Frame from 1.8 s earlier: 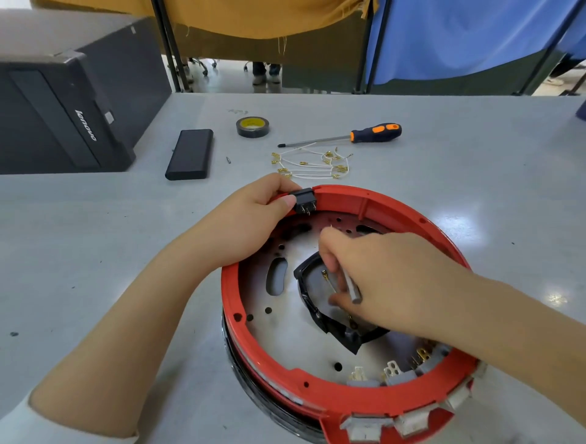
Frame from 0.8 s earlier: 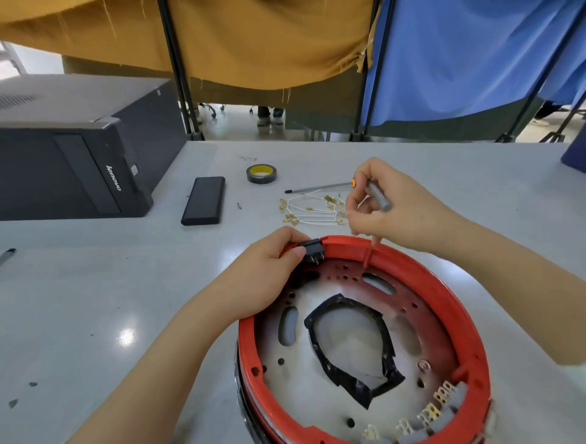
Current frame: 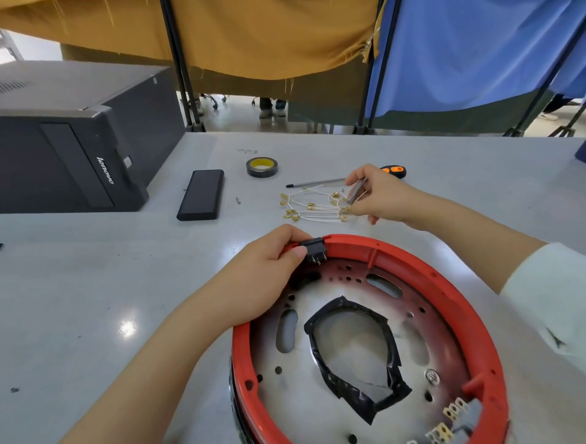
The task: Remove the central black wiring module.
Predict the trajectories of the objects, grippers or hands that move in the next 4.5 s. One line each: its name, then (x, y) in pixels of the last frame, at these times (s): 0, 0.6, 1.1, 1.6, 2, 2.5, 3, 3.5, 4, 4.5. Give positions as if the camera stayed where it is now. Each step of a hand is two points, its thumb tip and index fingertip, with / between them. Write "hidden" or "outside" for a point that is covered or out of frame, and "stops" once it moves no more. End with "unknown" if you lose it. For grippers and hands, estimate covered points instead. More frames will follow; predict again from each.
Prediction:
round cooker base with red ring: (368, 355) (358, 356) (359, 356) (361, 379) (359, 379) (355, 371) (358, 375) (361, 374) stops
black power socket module: (314, 249) (314, 249) (314, 249) (330, 260) (329, 258) (324, 256) stops
slim silver screwdriver: (355, 191) (377, 225) (392, 225) (397, 228) stops
left hand: (303, 243)/(321, 246) (301, 242)/(318, 244) (302, 242)/(320, 245) (333, 285)/(336, 256) (312, 259)/(321, 245) (309, 257)/(302, 253) (299, 252)/(307, 248) (298, 257)/(305, 244) (300, 255)/(305, 247) (296, 255)/(304, 248)
right hand: (347, 211)/(343, 187) (376, 238)/(366, 224) (391, 224)/(389, 217) (330, 292)/(318, 244) (328, 271)/(323, 242) (319, 267)/(326, 235) (318, 264)/(326, 235) (338, 244)/(331, 227) (338, 264)/(345, 245) (320, 258)/(328, 234)

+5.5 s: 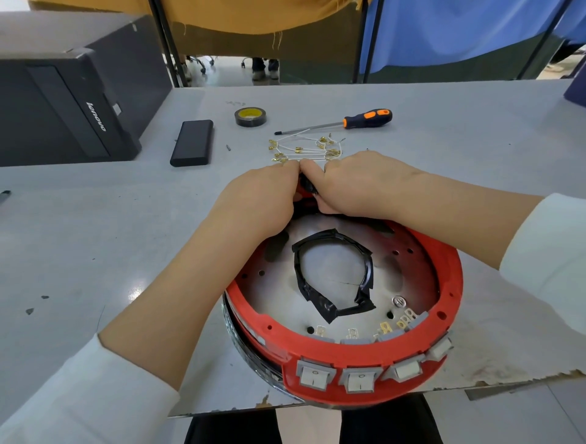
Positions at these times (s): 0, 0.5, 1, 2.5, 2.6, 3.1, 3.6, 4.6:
round cooker base with red ring: (342, 284) (341, 281) (343, 280) (334, 283) (331, 284) (327, 286) (322, 281) (324, 281)
left hand: (280, 186)/(289, 181) (282, 187)/(289, 182) (286, 185)/(289, 179) (327, 180)/(315, 174) (322, 180)/(315, 169) (319, 179)/(316, 165) (301, 190)/(296, 174) (319, 177)/(306, 168)
right hand: (316, 182)/(311, 165) (301, 186)/(311, 165) (302, 186)/(311, 166) (334, 189)/(346, 179) (336, 187)/(342, 178) (336, 186)/(338, 174) (336, 184)/(348, 180) (333, 181)/(347, 176)

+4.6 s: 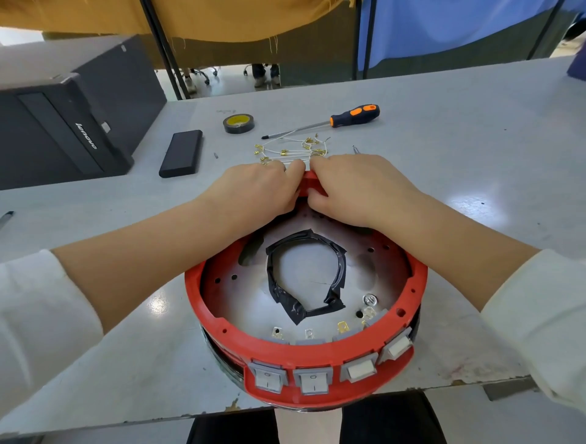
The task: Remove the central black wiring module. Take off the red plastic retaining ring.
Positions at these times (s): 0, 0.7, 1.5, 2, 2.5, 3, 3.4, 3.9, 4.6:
round cooker base with red ring: (307, 282) (319, 285) (324, 286) (325, 287) (321, 284) (324, 281) (323, 281) (327, 278) (322, 279)
black power socket module: hidden (276, 182) (276, 179) (287, 144) (317, 117) (327, 155) (327, 168) (284, 169) (278, 170)
left hand: (295, 179)/(283, 170) (265, 182)/(258, 181) (260, 186)/(267, 175) (253, 187)/(269, 180) (260, 190)/(272, 183) (255, 189)/(273, 180) stops
right hand: (309, 181)/(323, 175) (270, 193)/(281, 166) (271, 187)/(282, 159) (282, 155)/(297, 143) (304, 121)/(314, 124) (345, 162)/(321, 170) (333, 182)/(322, 166) (292, 180)/(280, 165) (346, 141)/(359, 151)

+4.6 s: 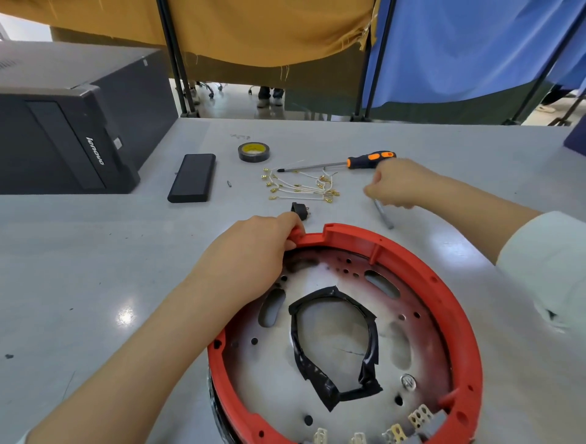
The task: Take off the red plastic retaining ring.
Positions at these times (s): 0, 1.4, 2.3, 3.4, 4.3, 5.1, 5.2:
round cooker base with red ring: (344, 343) (355, 345) (330, 334) (350, 331) (361, 381) stops
slim silver screwdriver: (383, 212) (401, 205) stops
grey rocker switch: outside outside outside (312, 226) (314, 261) stops
left hand: (280, 232)/(302, 224) (292, 267)/(266, 213) (274, 268)/(260, 224) (298, 222)/(288, 216) (293, 257)/(286, 254) (291, 254)/(292, 242) (295, 253)/(293, 240)
right hand: (368, 188)/(380, 200) (392, 243)/(363, 229) (365, 237)/(343, 219) (316, 221)/(302, 210) (318, 262)/(295, 229) (321, 254)/(305, 233) (323, 254)/(304, 229)

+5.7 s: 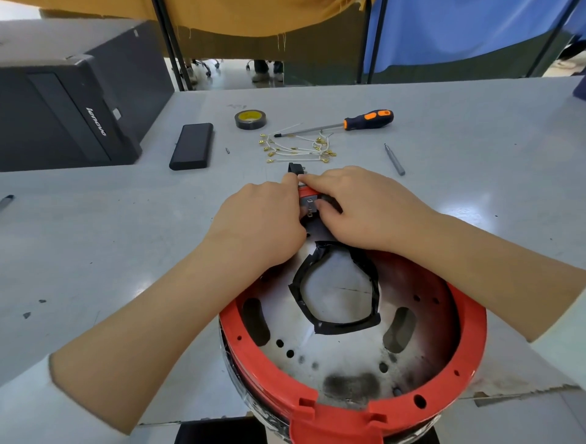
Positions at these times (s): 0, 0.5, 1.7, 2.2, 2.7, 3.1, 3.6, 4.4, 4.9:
grey rocker switch: (309, 204) (308, 202) (310, 200) (309, 200) (308, 202) (309, 199) (309, 198) (309, 199) (308, 184)
right hand: (315, 196)/(294, 175) (314, 203)/(293, 170) (317, 199)/(296, 177) (316, 200)/(302, 183) (312, 189)/(292, 164) (314, 186)/(289, 163) (317, 194)/(295, 171) (317, 193)/(296, 172) (309, 179)/(309, 186)

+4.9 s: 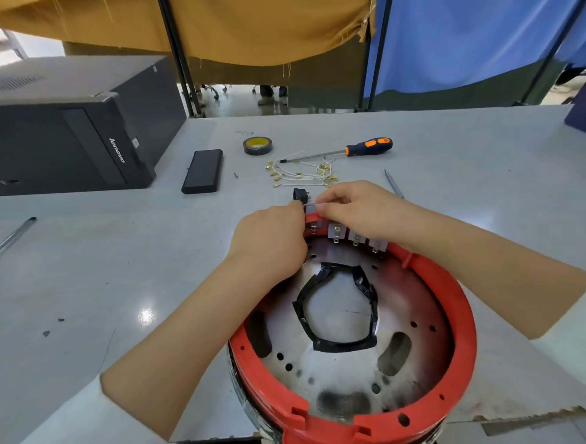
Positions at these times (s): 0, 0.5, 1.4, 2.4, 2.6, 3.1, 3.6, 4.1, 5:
grey rocker switch: (311, 211) (327, 194) stops
left hand: (298, 220)/(292, 217) (298, 223)/(297, 217) (283, 225)/(288, 223) (306, 226)/(304, 221) (315, 224)/(308, 218) (317, 228)/(309, 222) (313, 228)/(309, 223) (313, 226)/(309, 219) (304, 229)/(306, 221)
right hand: (313, 206)/(313, 212) (315, 199)/(320, 182) (327, 213)/(316, 210) (329, 218)/(313, 203) (333, 226)/(314, 205) (332, 224)/(305, 198) (334, 223)/(309, 198) (331, 223)/(301, 198) (332, 222)/(309, 200)

